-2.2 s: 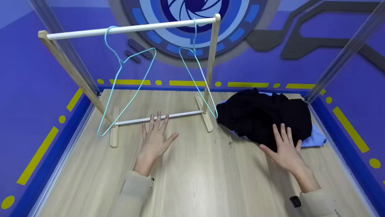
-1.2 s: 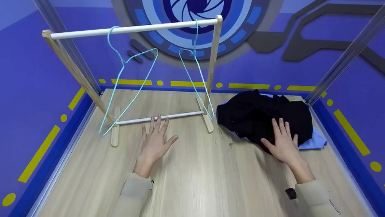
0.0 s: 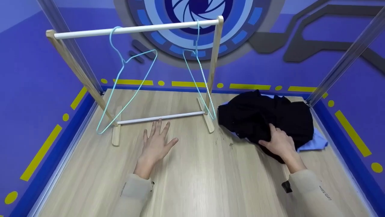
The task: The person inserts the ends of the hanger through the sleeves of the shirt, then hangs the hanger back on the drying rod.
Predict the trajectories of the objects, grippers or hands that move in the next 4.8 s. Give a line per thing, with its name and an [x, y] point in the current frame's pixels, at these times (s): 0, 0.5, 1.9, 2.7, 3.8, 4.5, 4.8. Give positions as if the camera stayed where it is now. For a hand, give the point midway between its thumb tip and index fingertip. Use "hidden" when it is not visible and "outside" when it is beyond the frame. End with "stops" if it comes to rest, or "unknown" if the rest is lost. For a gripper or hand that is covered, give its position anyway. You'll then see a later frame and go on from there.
black shirt: [266, 119] [267, 119] [263, 121] [259, 125] [252, 130] [249, 131] [248, 133]
right hand: [266, 134] [266, 140] [267, 138] [253, 143] [238, 152] [230, 157] [229, 160]

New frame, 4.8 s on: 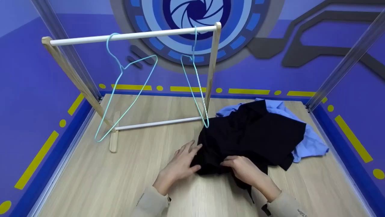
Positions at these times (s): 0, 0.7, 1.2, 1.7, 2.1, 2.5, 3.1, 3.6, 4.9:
black shirt: [247, 139] [245, 142] [243, 145] [243, 147] [241, 149] [238, 150] [236, 150] [234, 151] [231, 154]
left hand: [203, 157] [210, 162] [208, 166] [206, 166] [206, 163] [206, 165] [207, 166] [204, 154] [203, 161]
right hand: [228, 167] [224, 173] [221, 177] [227, 171] [232, 160] [231, 155] [230, 157] [227, 160] [234, 145]

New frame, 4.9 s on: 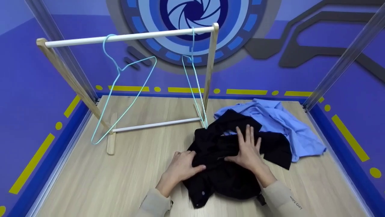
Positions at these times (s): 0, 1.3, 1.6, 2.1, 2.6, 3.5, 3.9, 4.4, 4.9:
black shirt: [230, 154] [227, 156] [224, 157] [221, 159] [218, 160] [216, 160] stops
left hand: [202, 162] [202, 160] [202, 160] [201, 158] [200, 155] [196, 152] [196, 154] [197, 156] [197, 157]
right hand: [232, 145] [232, 146] [229, 147] [226, 148] [222, 149] [228, 150] [235, 159] [242, 163] [236, 167]

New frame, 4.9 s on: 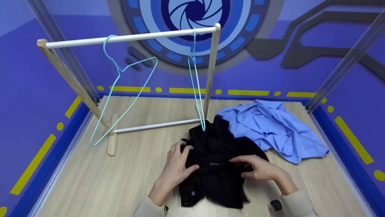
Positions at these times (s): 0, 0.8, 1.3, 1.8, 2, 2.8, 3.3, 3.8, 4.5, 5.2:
black shirt: [217, 164] [214, 161] [214, 160] [216, 159] [215, 159] [216, 157] stops
left hand: [198, 159] [196, 158] [191, 161] [195, 163] [195, 161] [193, 151] [191, 146] [190, 140] [189, 135] [197, 141]
right hand: [237, 169] [237, 155] [240, 148] [242, 141] [242, 140] [241, 140] [240, 143] [239, 141] [238, 141] [238, 135]

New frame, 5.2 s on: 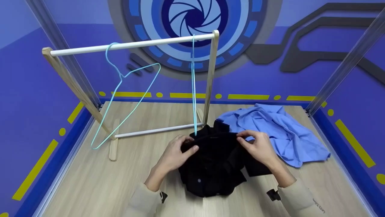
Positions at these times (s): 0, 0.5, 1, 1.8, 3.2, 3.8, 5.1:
left hand: [198, 145] [191, 143] [190, 139] [188, 133] [181, 136] [158, 121] [110, 105]
right hand: [238, 139] [239, 137] [240, 137] [236, 147] [238, 144] [239, 144] [241, 145]

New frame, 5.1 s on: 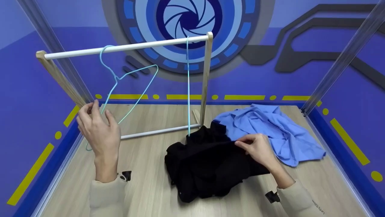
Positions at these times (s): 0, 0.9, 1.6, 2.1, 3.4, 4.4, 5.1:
turquoise wire hanger: [118, 80] [118, 79] [116, 78] [121, 85] [135, 105] [144, 118] [148, 127]
left hand: [106, 107] [108, 109] [106, 111] [107, 115] [114, 129] [121, 137] [126, 143]

